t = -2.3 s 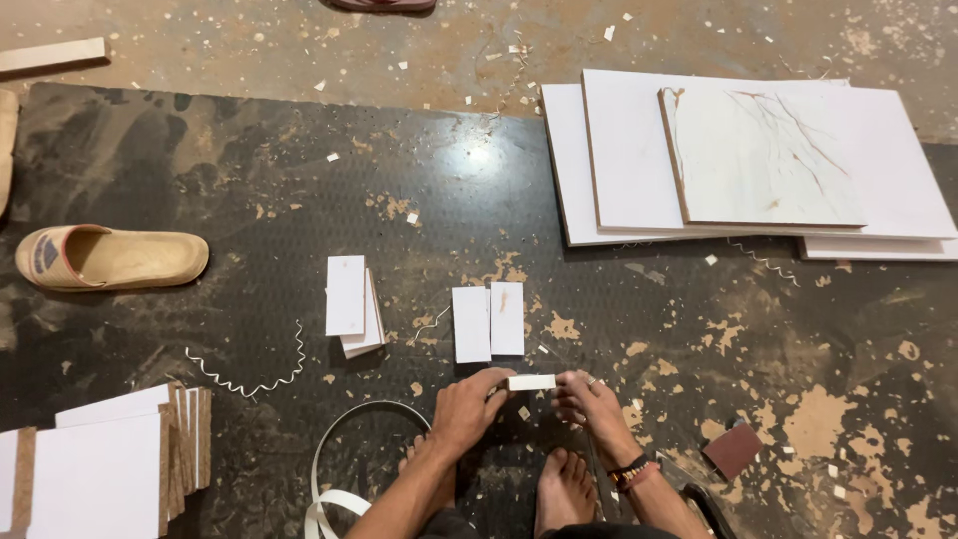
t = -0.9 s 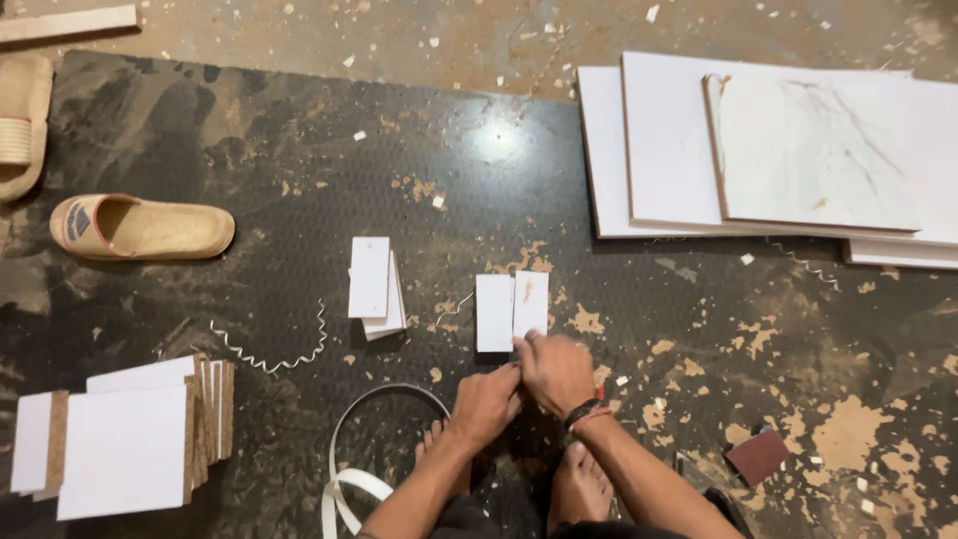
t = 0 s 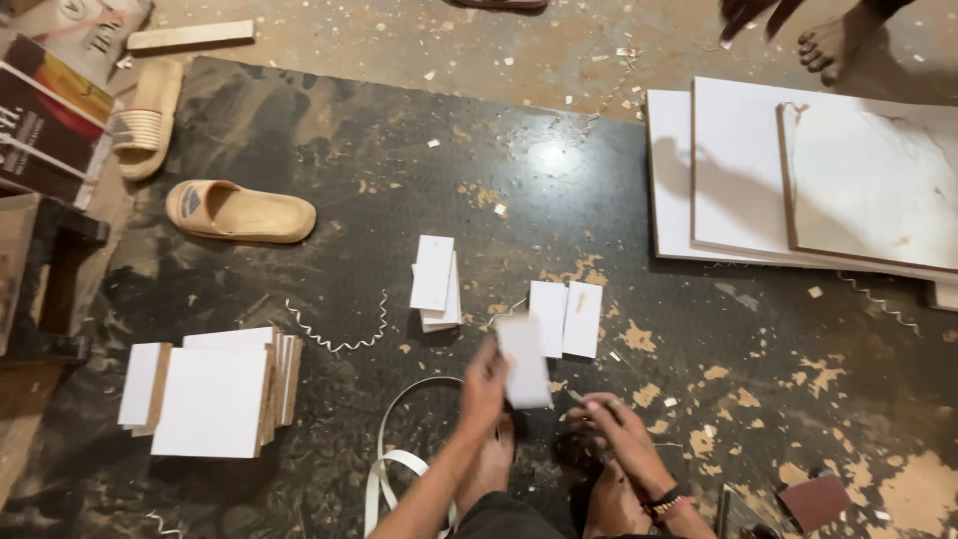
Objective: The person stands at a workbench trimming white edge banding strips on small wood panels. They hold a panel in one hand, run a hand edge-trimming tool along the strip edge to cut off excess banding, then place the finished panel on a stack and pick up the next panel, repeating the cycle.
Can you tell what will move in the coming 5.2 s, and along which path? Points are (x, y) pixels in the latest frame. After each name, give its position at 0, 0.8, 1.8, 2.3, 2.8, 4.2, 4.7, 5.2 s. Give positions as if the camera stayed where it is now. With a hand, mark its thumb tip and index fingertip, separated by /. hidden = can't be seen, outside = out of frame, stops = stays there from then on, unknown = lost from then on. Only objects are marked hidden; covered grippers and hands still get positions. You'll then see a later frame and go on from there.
small white panel: (522, 359) (427, 271) stops
small white panel with brown stain: (582, 319) (582, 319) (600, 362) (592, 368) (592, 366) (595, 374) stops
white edge banding strip: (382, 442) (382, 442) (467, 416) (483, 409) (497, 381) (482, 385) (462, 396) (461, 395)
clothes iron with black handle: (748, 521) (748, 521) (748, 521) (748, 521) (748, 521) (748, 521) (748, 526) (648, 386)
flat dark trimming blade: (578, 400) hidden hidden hidden hidden (666, 487) stops
left hand: (514, 348)/(503, 327) (459, 372)/(479, 354) (516, 401)/(510, 395) (528, 408)/(539, 383) (570, 385)/(577, 365) (579, 379)/(579, 362) (580, 378)/(576, 366) (582, 379)/(580, 370)
right hand: (589, 402)/(578, 400) (594, 393)/(604, 408) (602, 395)/(603, 375) (591, 403)/(570, 346) (609, 388)/(610, 363) (741, 472)/(753, 462) (754, 516)/(758, 520) (664, 358)/(673, 363)

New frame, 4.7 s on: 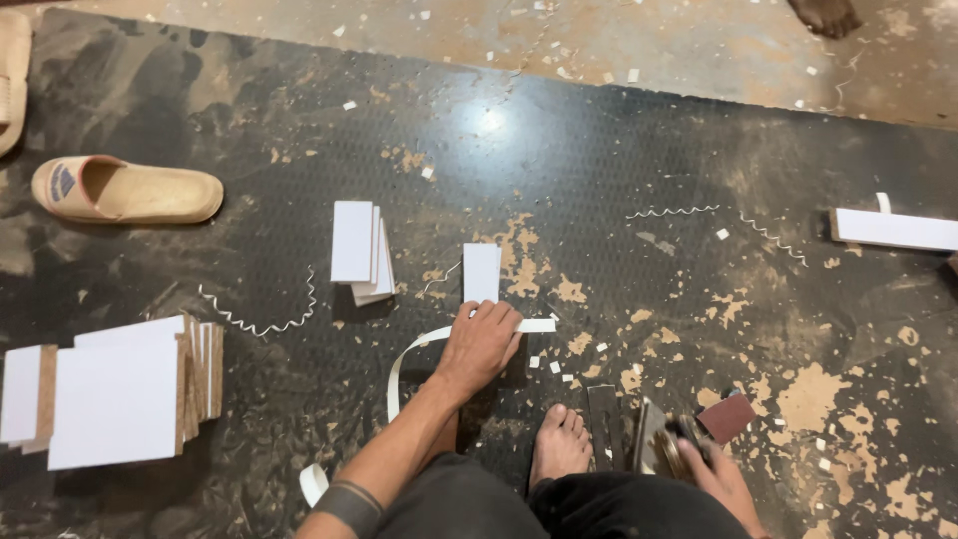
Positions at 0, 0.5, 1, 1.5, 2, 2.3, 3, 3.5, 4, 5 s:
small white panel with brown stain: (533, 328) (529, 331) (506, 327) (504, 329) (505, 327) (504, 323) (505, 325) (506, 326) (505, 326) hidden
white edge banding strip: (400, 362) (399, 360) (394, 360) (390, 363) (383, 369) (383, 371) (384, 353) (353, 367) (272, 316) (272, 316)
clothes iron with black handle: (674, 446) (580, 331) (549, 320) (543, 324) stops
left hand: (520, 333)/(516, 322) (521, 335)/(520, 326) (512, 335)/(508, 314) (509, 320)/(500, 320) (509, 320)/(500, 321) (513, 316)/(511, 314) (504, 334)/(523, 318) (488, 359)/(487, 330) (509, 334)/(509, 314) (472, 311)/(483, 294)
right hand: (680, 438)/(683, 441) (596, 306)/(605, 310) (556, 292)/(578, 279) (552, 290)/(576, 282) stops

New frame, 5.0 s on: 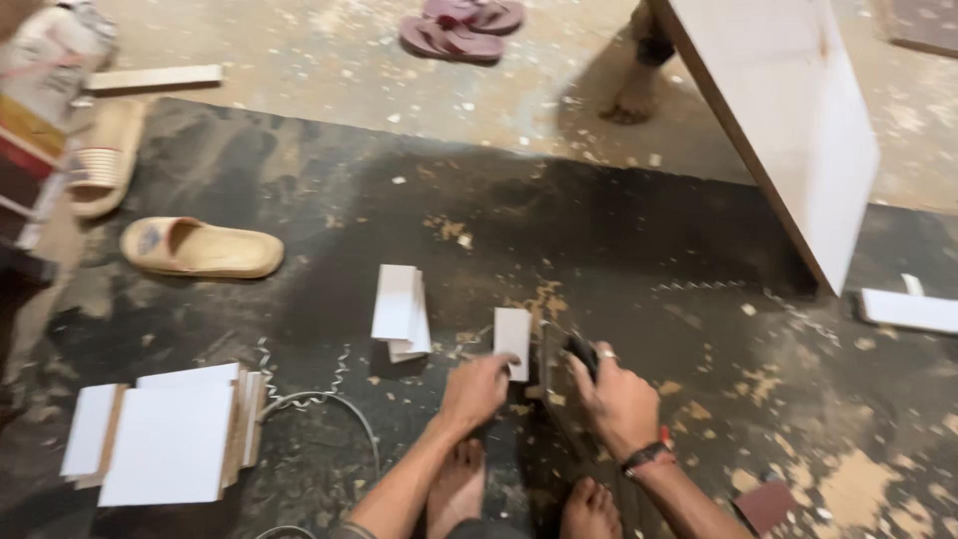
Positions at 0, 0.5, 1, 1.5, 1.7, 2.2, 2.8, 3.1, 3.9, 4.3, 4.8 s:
small white panel: (394, 302) (386, 304) (374, 350) (368, 344) (376, 358) stops
small white panel with brown stain: hidden hidden hidden hidden hidden hidden (523, 392) (524, 393) (548, 390) (558, 392) (556, 388)
clothes iron with black handle: (567, 389) (569, 387) (568, 390) (566, 388) (567, 387) (566, 386) (568, 390) (568, 387) (618, 403) (721, 537) outside
stack of small white panels: (415, 323) (392, 317) (380, 361) (391, 372) (394, 363) stops
left hand: (499, 374)/(511, 358) (434, 281)/(424, 262) (417, 324)/(410, 315) (415, 329)/(412, 323) (448, 339)/(452, 313) (500, 348)/(506, 319) (532, 401)/(532, 379) (535, 399)/(531, 377) (533, 401)/(534, 376) (546, 399)/(543, 379) (543, 396)/(540, 376)
right hand: (574, 360)/(598, 348) (578, 371)/(602, 363) (577, 370)/(599, 353) (575, 370)/(595, 359) (573, 371)/(594, 360) (569, 369)/(596, 386) (570, 363)/(591, 354) (568, 361)/(590, 356) (633, 381)/(648, 376) (718, 512)/(732, 519) (726, 523)/(754, 531)

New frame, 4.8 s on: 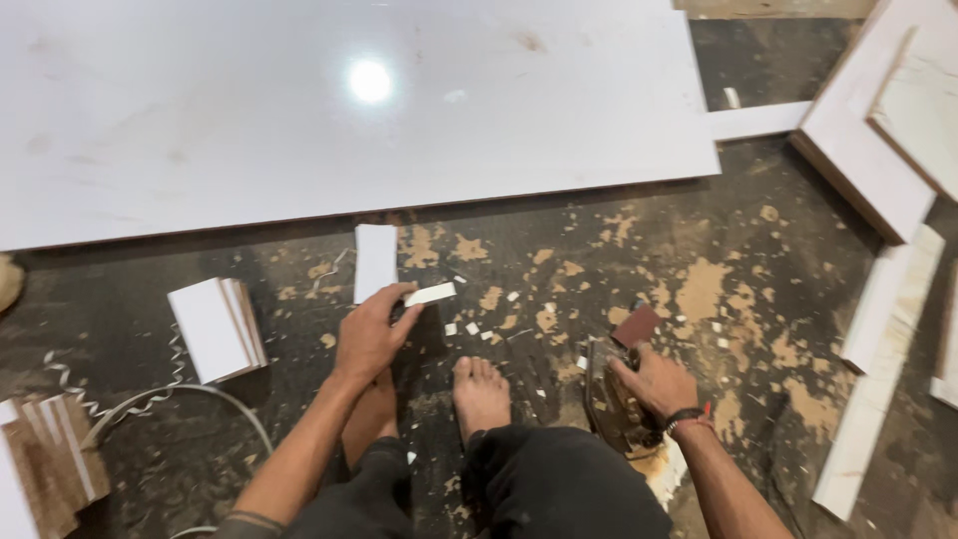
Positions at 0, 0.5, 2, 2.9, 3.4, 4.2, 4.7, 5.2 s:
small white panel with brown stain: (430, 293) (424, 296) (404, 317) (420, 308) (428, 302) (431, 307) (434, 311) (409, 348)
clothes iron with black handle: (621, 398) (608, 377) stops
flat dark trimming blade: (531, 386) (531, 386) (397, 279) (414, 268) (454, 263) (465, 302) (498, 313) (524, 354)
left hand: (418, 306)/(411, 286) (419, 307)/(413, 288) (419, 325)/(412, 314) (424, 322)/(420, 314) (420, 319)/(426, 297) (426, 318)/(425, 299) (426, 326)/(430, 301) (414, 347)/(409, 323)
right hand: (607, 357)/(631, 353) (440, 300)/(440, 277) (377, 274)/(400, 286) (397, 263)/(419, 275) (458, 220)/(433, 260) (455, 305)/(471, 306) (477, 304)/(489, 302) (440, 352)/(438, 333)

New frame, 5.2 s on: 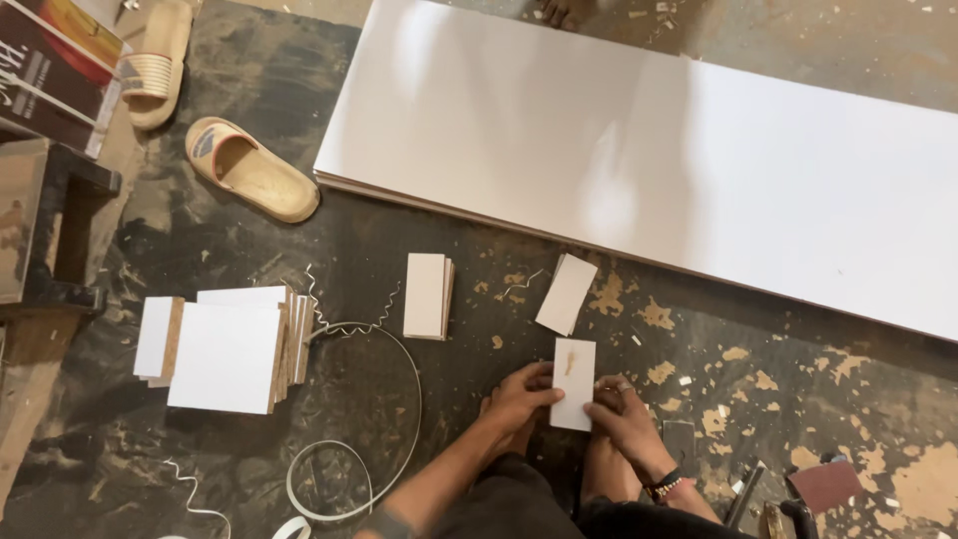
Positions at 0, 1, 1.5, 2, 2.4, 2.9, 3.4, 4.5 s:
small white panel with brown stain: (573, 385) (422, 291) stops
small white panel: (566, 293) (566, 293) (580, 300) (627, 342) (626, 348) (631, 351) stops
white edge banding strip: (410, 361) (412, 364) (401, 381) (433, 249) (424, 372) (431, 358) (437, 364) (442, 349)
clothes iron with black handle: (778, 512) (778, 512) (778, 512) (778, 512) (778, 512) (778, 512) (778, 512) (751, 495)
left hand: (570, 384)/(569, 359) (343, 299)/(347, 301) (349, 309)/(338, 315) (429, 281)/(411, 240) (595, 360)/(610, 339) (578, 345)/(594, 329) (606, 352)/(609, 336) (609, 358)/(608, 345)
right hand: (588, 401)/(591, 381) (583, 358)/(587, 341) (583, 358)/(568, 328) (635, 357)/(638, 330) (633, 355)/(632, 334) (634, 355)/(639, 337) (633, 358)/(639, 339) (769, 475)/(765, 485)

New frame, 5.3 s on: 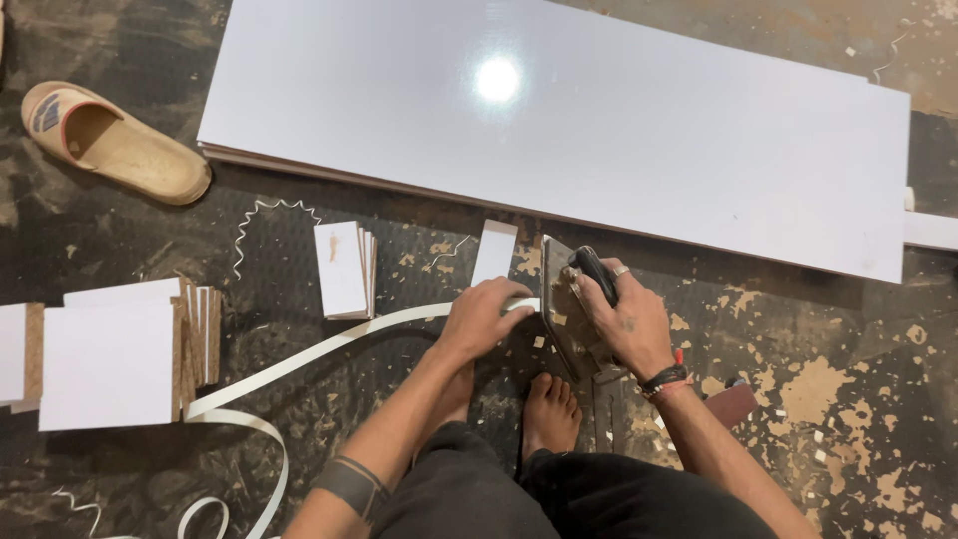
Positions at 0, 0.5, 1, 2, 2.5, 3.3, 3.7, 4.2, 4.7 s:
white edge banding strip: (374, 325) (365, 327) (360, 329) (370, 330) (371, 329) (370, 352) (368, 321) (289, 450) (289, 450)
left hand: (528, 308)/(526, 295) (531, 299)/(521, 298) (535, 298)/(524, 299) (534, 298)/(522, 302) (534, 298)/(522, 302) (544, 297)/(531, 304) (531, 310)/(527, 304) (512, 322)/(514, 287) (533, 312)/(537, 292)

